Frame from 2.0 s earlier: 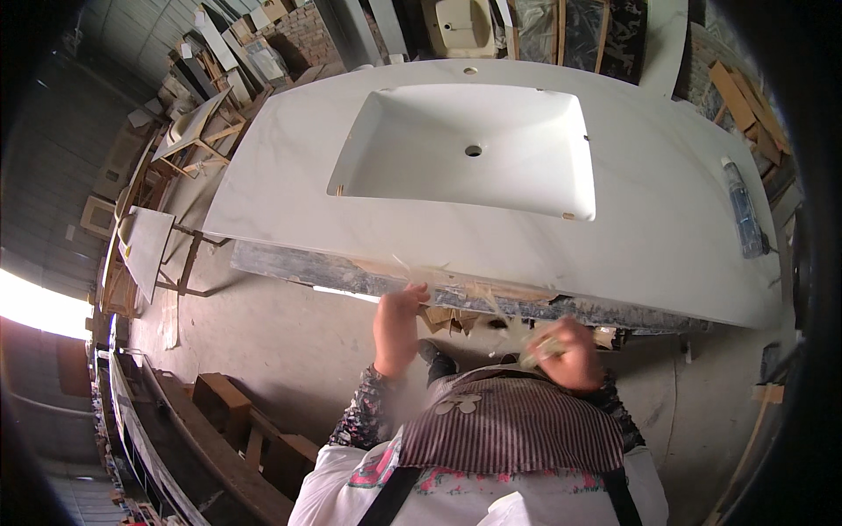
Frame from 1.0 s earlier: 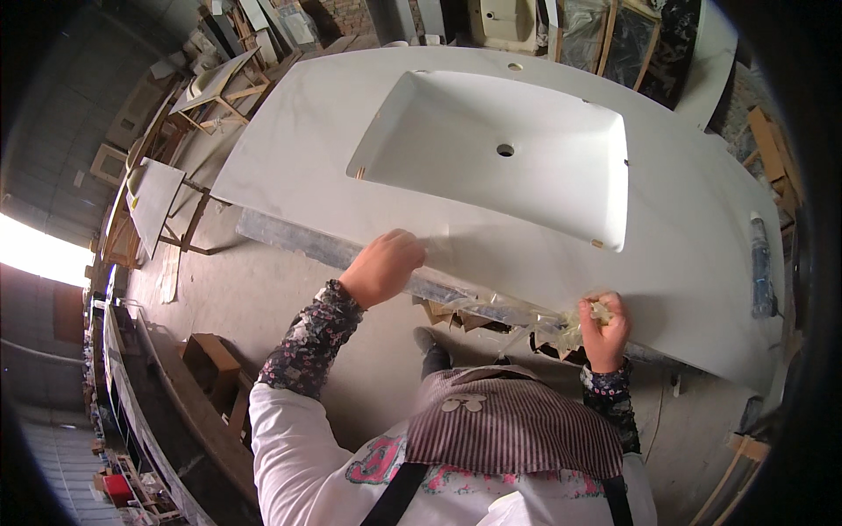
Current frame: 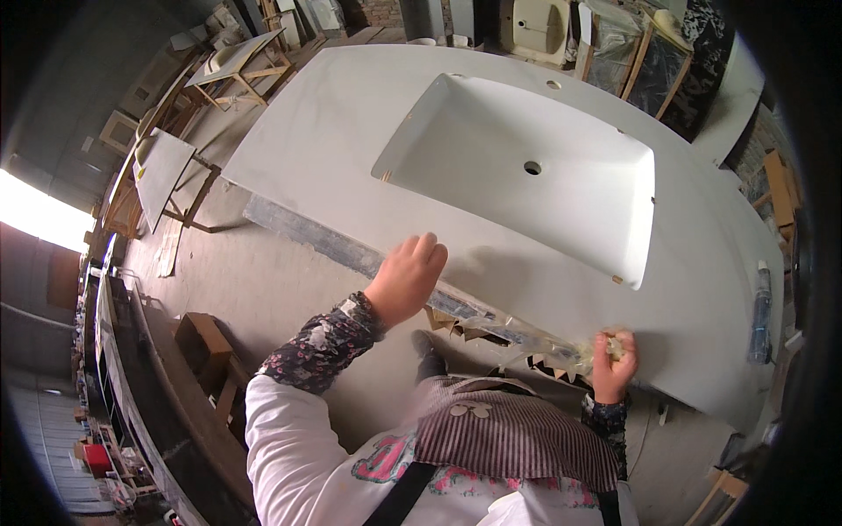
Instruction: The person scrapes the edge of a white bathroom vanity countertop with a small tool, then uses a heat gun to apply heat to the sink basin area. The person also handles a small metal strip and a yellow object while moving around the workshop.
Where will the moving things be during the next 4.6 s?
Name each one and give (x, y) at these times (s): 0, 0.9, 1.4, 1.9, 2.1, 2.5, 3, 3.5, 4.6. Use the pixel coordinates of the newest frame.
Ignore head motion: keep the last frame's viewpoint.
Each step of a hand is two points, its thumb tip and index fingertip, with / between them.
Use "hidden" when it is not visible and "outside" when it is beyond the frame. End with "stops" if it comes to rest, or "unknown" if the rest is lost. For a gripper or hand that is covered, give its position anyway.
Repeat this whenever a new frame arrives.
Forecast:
crumpled wad of clear yellowish tape: (613, 347) (612, 341) (605, 353) (518, 353) (539, 385) (650, 486) (589, 420) (551, 401) (644, 447)
left hand: (425, 269)/(432, 258) (422, 319)/(420, 308) (450, 381)/(455, 374) (475, 425)/(488, 411) (458, 329)/(467, 313) (465, 261)/(459, 250) (482, 400)/(491, 395) (512, 437)/(533, 407) (571, 322)/(569, 316)
right hand: (598, 338)/(605, 337) (597, 333)/(605, 333) (580, 350)/(592, 343) (506, 387)/(510, 374) (537, 403)/(553, 402) (677, 504)/(675, 493) (578, 432)/(589, 401) (537, 405)/(548, 396) (649, 471)/(650, 445)

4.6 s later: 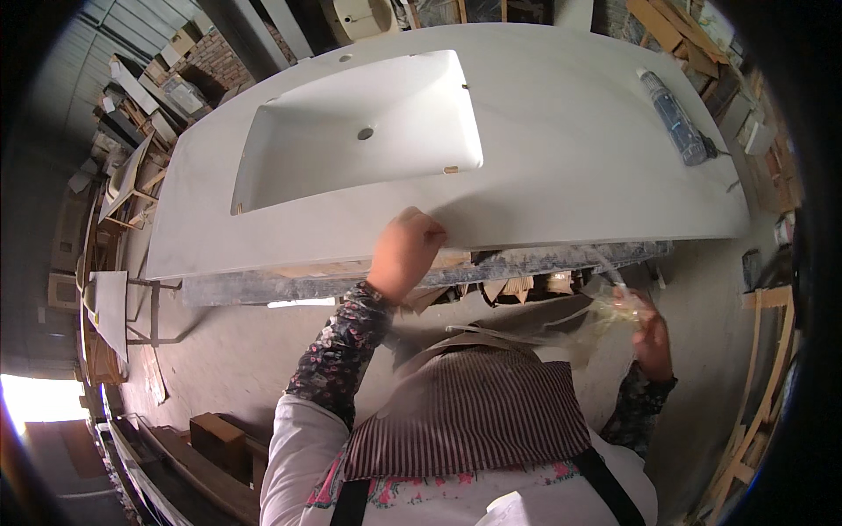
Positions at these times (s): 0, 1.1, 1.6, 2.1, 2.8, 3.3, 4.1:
crumpled wad of clear yellowish tape: (616, 310) (548, 326) (525, 327) (489, 320) (501, 320) (505, 323) (500, 318)
left hand: (440, 235)/(437, 230) (424, 251)/(423, 243) (403, 281)/(410, 267) (466, 342)/(468, 327) (416, 290)/(415, 275) (426, 252)/(427, 245) (425, 254)/(426, 249)
right hand: (637, 330)/(624, 304) (543, 336)/(543, 321) (519, 348)/(520, 322) (485, 333)/(486, 307) (494, 328)/(498, 314) (493, 337)/(501, 318) (489, 330)/(500, 315)

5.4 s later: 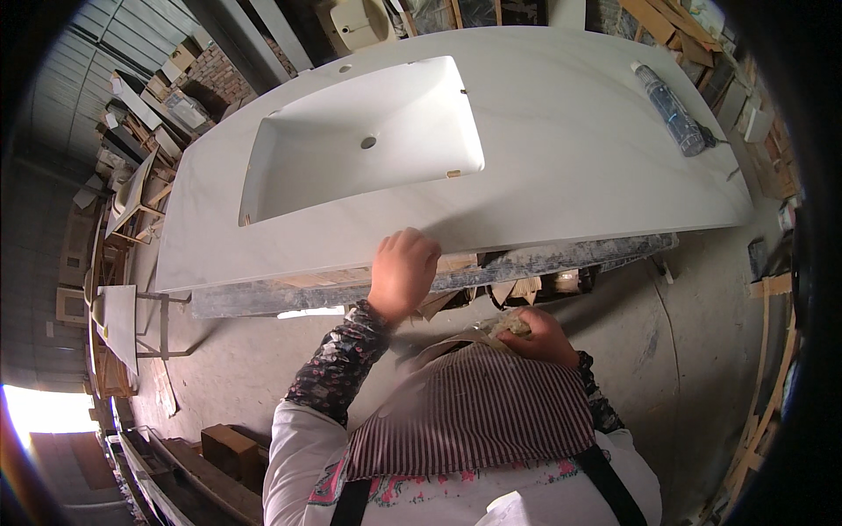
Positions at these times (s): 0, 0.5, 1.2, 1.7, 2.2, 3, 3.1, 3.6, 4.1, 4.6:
crumpled wad of clear yellowish tape: (512, 326) (513, 330) (511, 332) (509, 332) (514, 333) (512, 330) (512, 329) (502, 315) (449, 290) (439, 342)
left hand: (432, 256)/(434, 250) (428, 254)/(428, 246) (427, 255)/(427, 244) (435, 253)/(433, 248) (431, 257)/(431, 250) (392, 264)/(387, 264) (365, 270)/(362, 269) (365, 343)/(349, 303) (432, 333)/(411, 303) (450, 358)/(407, 297)
right hand: (501, 337)/(511, 323) (501, 341)/(509, 324) (500, 342)/(512, 329) (498, 345)/(511, 329) (503, 345)/(514, 330) (502, 342)/(512, 325) (501, 342)/(510, 324) (504, 339)/(498, 301) (480, 314)/(471, 268) (463, 354)/(439, 320)

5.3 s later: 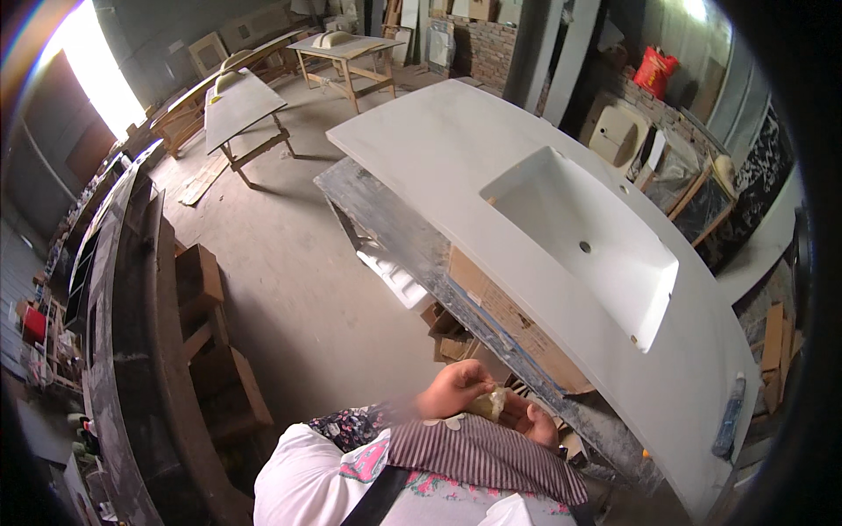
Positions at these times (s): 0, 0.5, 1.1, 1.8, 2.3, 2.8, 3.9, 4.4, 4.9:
crumpled wad of clear yellowish tape: (491, 402) (395, 329) (335, 331) (320, 320) (342, 349) (339, 325) (288, 357) hidden hidden
left hand: (487, 382)/(484, 380) (338, 307)/(364, 293) (322, 333)/(331, 313) (333, 352)/(317, 304) (283, 356)/(334, 331) (275, 316)/(317, 315) (273, 304)/(316, 301) (311, 341)/(345, 333) (271, 284)/(302, 270)
right hand: (535, 407)/(513, 396) (416, 379)/(429, 330) (372, 325)/(365, 325) (316, 359)/(310, 318) (352, 327)/(362, 324) (334, 333)/(352, 292) (273, 369)/(279, 328) (293, 345)/(302, 314) (253, 387)/(265, 327)

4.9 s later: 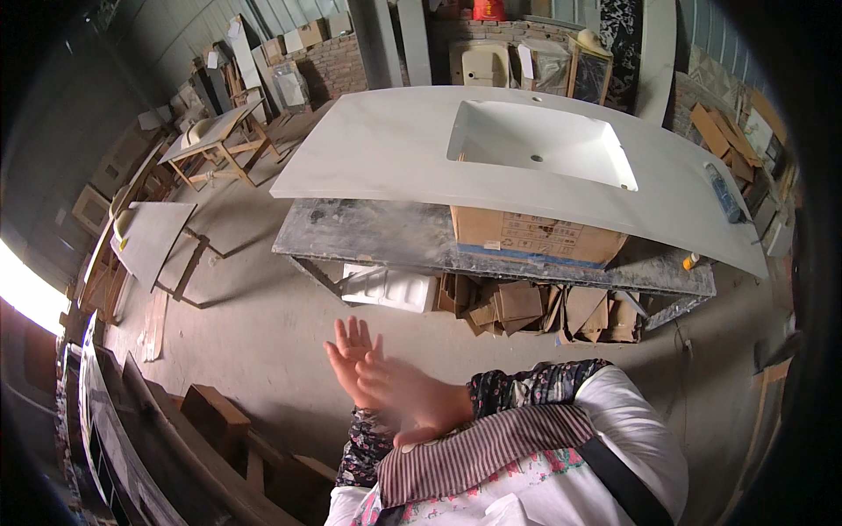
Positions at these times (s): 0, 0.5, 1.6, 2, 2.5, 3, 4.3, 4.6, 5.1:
thin metal scraper strip: hidden hidden hidden (756, 241) (756, 241) (756, 241) (756, 241) (757, 255) (756, 283)
left hand: (327, 346)/(343, 317) (383, 357)/(393, 314) (366, 327)/(372, 285) (490, 309)/(508, 285) (614, 341)/(621, 314) (624, 331)/(624, 315) (650, 297)/(651, 293) (652, 304)/(650, 299) (656, 311)/(653, 307)
right hand: (398, 444)/(364, 380) (389, 323)/(387, 275) (406, 367)/(417, 301) (491, 311)/(504, 260) (665, 277)/(647, 263) (690, 304)/(683, 303) (751, 257)/(752, 242) (748, 258)/(748, 253) (744, 299)/(740, 296)

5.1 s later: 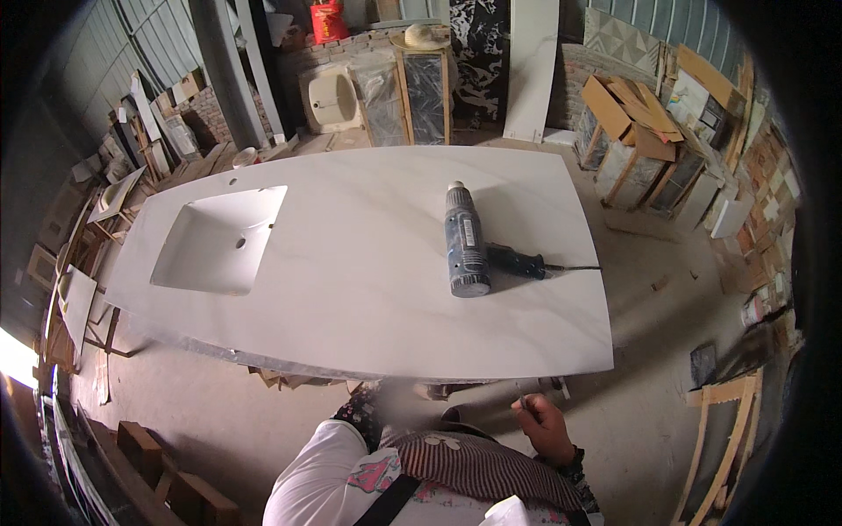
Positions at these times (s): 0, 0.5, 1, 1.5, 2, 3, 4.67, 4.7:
small yellow-orange bottle: hidden (380, 425) (253, 458) (180, 473) (115, 430) (78, 372) (106, 203) (108, 199)
thin metal scraper strip: (525, 406) (425, 408) (257, 435) (160, 412) (60, 333) hidden hidden hidden
left hand: (425, 381)/(425, 375) (384, 416)/(387, 408) (281, 440)/(286, 435) (207, 460)/(215, 457) (146, 433)/(152, 435) (100, 380)/(102, 380) (119, 214)/(122, 212) (121, 210)/(124, 209)
right hand: (520, 413)/(515, 403) (447, 423)/(448, 427) (287, 431)/(296, 441) (176, 409)/(185, 418) (65, 337)/(76, 348) (47, 333)/(49, 336) (83, 203)/(84, 207) (84, 199)/(85, 204)

